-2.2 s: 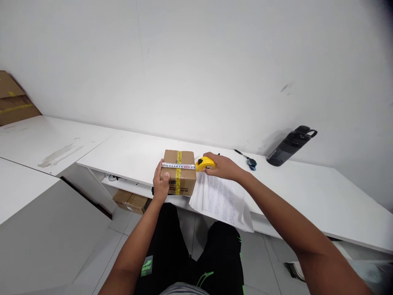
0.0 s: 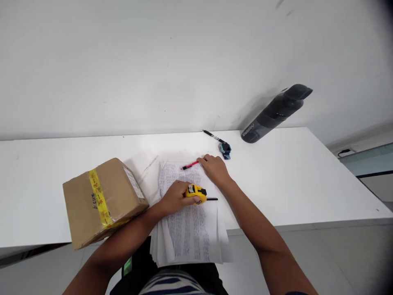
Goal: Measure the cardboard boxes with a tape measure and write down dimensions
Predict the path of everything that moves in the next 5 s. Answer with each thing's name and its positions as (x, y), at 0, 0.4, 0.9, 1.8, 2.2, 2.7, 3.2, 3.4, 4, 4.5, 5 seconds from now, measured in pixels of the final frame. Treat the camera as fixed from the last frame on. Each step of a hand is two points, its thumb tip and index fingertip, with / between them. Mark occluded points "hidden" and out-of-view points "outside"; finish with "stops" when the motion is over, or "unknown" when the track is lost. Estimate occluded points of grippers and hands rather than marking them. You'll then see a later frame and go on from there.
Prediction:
red pen: (191, 165) (189, 160) (197, 161) (214, 165) (215, 164) (215, 164) (217, 164) (217, 164) (217, 163) (216, 165) (204, 165)
left hand: (200, 199)/(194, 199) (200, 196)/(193, 195) (199, 196)/(192, 194) (197, 191)/(191, 182) (197, 191)/(192, 182) (198, 190)/(193, 182) (194, 187)/(196, 181) (194, 188)/(198, 180) (193, 188)/(198, 181) (193, 189)/(196, 182) (198, 193)/(192, 175)

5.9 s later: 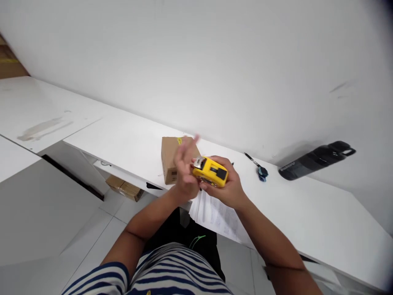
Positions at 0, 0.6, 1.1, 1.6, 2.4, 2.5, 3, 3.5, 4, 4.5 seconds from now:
small cardboard box with yellow tape: (174, 159) (186, 170) (185, 165) (187, 163) (179, 166) (179, 166) (184, 170) (186, 167) (183, 166) (172, 175)
yellow tape measure: (210, 172) (170, 145) (175, 151) (214, 158) (201, 148) (203, 154) (206, 161) (224, 171) (216, 169) (221, 168)
left hand: (188, 177)/(182, 142) (174, 162)/(165, 153) (173, 161)/(155, 153) (173, 161)/(166, 148) (170, 167)/(148, 158) (166, 161)/(143, 152) (173, 151)/(174, 145) (171, 150)/(172, 145) (171, 149)/(171, 143) (155, 171)/(157, 169)
right hand: (201, 185)/(206, 157) (172, 155)/(170, 148) (179, 159)/(175, 153) (218, 165)/(213, 159) (201, 153)/(201, 148) (202, 160)/(202, 155) (205, 168)/(206, 162) (223, 181)/(225, 176) (217, 179)/(220, 172) (220, 178)/(215, 163)

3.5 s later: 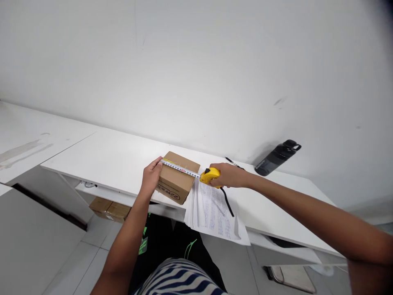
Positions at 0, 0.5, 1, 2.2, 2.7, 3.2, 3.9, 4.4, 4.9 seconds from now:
small cardboard box with yellow tape: (177, 177) (175, 176) (167, 188) (176, 190) (176, 188) (176, 185) (176, 182) (175, 181) (179, 153)
yellow tape measure: (210, 175) (203, 174) (206, 172) (163, 174) (164, 174) (166, 172) (205, 172) (206, 168) (265, 185)
left hand: (161, 162)/(162, 158) (162, 161)/(161, 156) (148, 183)/(150, 182) (165, 187)/(156, 177) (163, 186)/(150, 174) unknown
right hand: (211, 184)/(212, 179) (205, 183)/(207, 177) (207, 181)/(201, 169) (164, 180)/(153, 168) (166, 179)/(155, 169) (168, 180)/(157, 169) (206, 178)/(198, 169) (205, 176)/(201, 159) (257, 187)/(268, 183)

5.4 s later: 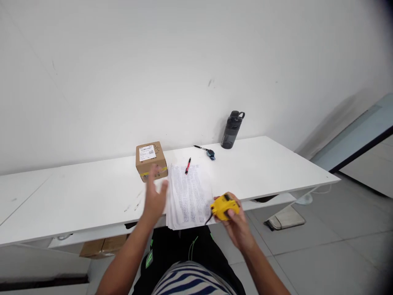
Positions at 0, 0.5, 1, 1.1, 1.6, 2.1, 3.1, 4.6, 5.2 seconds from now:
yellow tape measure: (225, 207) (211, 219) (183, 177) (183, 179) (183, 180) (185, 180) stops
red pen: (188, 166) (188, 166) (188, 164) (186, 165) (187, 167) (202, 152) (210, 163) stops
left hand: (164, 178)/(155, 166) (208, 206)/(215, 210) (182, 166)/(185, 171) (182, 170)/(185, 174) (185, 175)/(184, 172) (187, 176)/(190, 171) stops
right hand: (228, 208)/(227, 193) (214, 223)/(220, 201) (196, 162)/(189, 157) (191, 162)/(186, 160) (195, 162)/(188, 160) (204, 156)/(202, 155) (199, 161)/(201, 167) stops

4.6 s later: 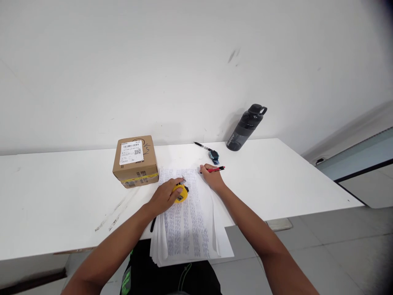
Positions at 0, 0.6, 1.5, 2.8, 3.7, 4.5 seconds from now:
small cardboard box with yellow tape: (136, 161) (136, 161) (136, 161) (136, 161) (138, 164) (138, 212)
yellow tape measure: (181, 193) (181, 193) (181, 193) (174, 189) (157, 204) (77, 213)
red pen: (212, 170) (213, 169) (214, 168) (191, 170) (189, 178) (189, 178)
left hand: (180, 189)/(183, 180) (180, 188)/(185, 180) (179, 187)/(185, 181) (173, 186)/(174, 176) (123, 162)/(115, 158) (96, 218)/(86, 198)
right hand: (201, 166)/(202, 174) (201, 167)/(203, 174) (203, 165)/(205, 173) (201, 165)/(197, 159) (150, 206)/(152, 194) (76, 221)/(68, 207)

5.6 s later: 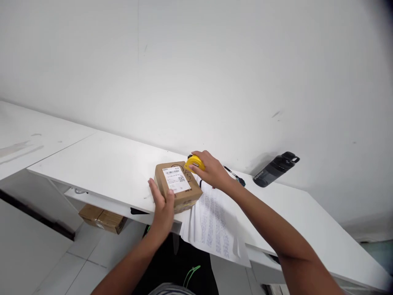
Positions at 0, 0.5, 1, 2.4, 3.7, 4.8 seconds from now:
small cardboard box with yellow tape: (177, 189) (177, 194) (173, 190) (177, 194) (174, 188) (171, 196)
yellow tape measure: (195, 163) (170, 161) (188, 188) (168, 166) (200, 199) (160, 182)
right hand: (191, 166)/(190, 155) (167, 160)/(168, 155) (184, 189)/(186, 181) (165, 167)/(166, 160) (195, 201)/(195, 189) (159, 190)/(154, 174)

